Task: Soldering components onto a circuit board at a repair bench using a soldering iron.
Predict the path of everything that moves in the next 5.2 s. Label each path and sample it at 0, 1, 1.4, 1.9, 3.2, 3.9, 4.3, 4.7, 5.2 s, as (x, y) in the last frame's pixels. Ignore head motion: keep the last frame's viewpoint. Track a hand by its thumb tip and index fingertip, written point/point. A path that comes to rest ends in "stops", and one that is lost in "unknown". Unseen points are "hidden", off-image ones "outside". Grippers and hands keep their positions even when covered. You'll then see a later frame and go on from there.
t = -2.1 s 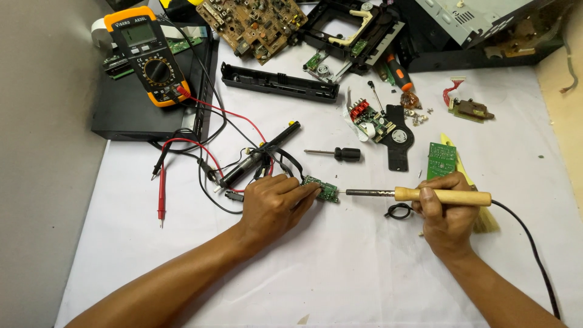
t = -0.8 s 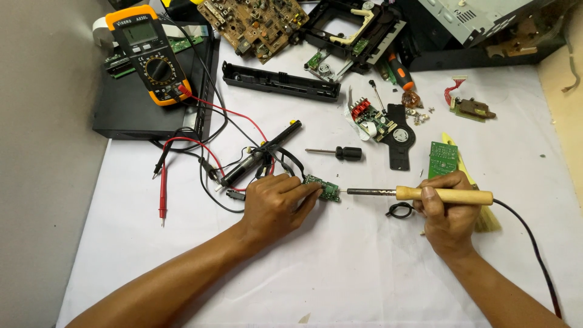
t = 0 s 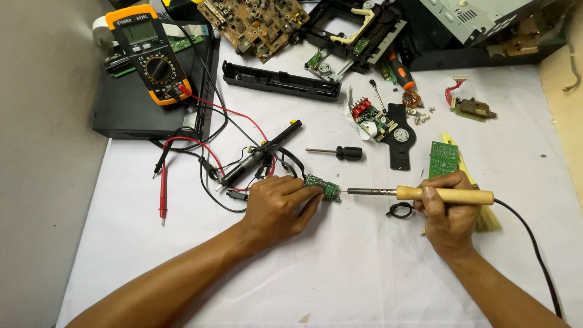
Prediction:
right hand: (428, 186)/(433, 189) (435, 184)/(437, 187) (431, 184)/(435, 186) (430, 184)/(433, 187) (441, 177)/(438, 184) (437, 183)/(438, 187) (432, 184)/(435, 185) stops

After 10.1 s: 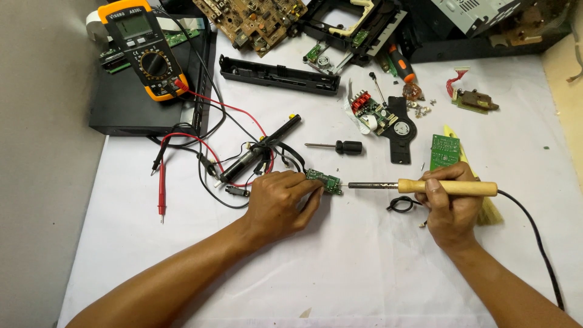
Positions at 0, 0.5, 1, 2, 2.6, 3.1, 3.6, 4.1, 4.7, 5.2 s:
wooden-handled soldering iron: (416, 187) (416, 186) (416, 187) (417, 186) (416, 186) (416, 186) (464, 162) (519, 121) (483, 102) (480, 103)
right hand: (432, 179)/(435, 180) (432, 179)/(434, 180) (430, 180)/(434, 181) (431, 178)/(435, 181) (431, 179)/(434, 180) (430, 179)/(434, 180) (494, 156)/(484, 166) (554, 116)/(547, 131) (498, 92)/(505, 105) (494, 92)/(502, 103)

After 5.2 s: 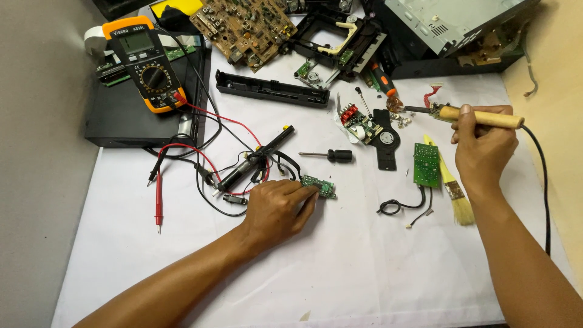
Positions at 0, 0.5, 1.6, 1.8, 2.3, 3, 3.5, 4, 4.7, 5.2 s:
wooden-handled soldering iron: (455, 114) (430, 176) (406, 186) stops
right hand: (466, 105)/(473, 114) (455, 165)/(450, 175) (421, 174)/(422, 184) (420, 174)/(421, 184) (420, 175)/(420, 184) (419, 176)/(420, 183) stops

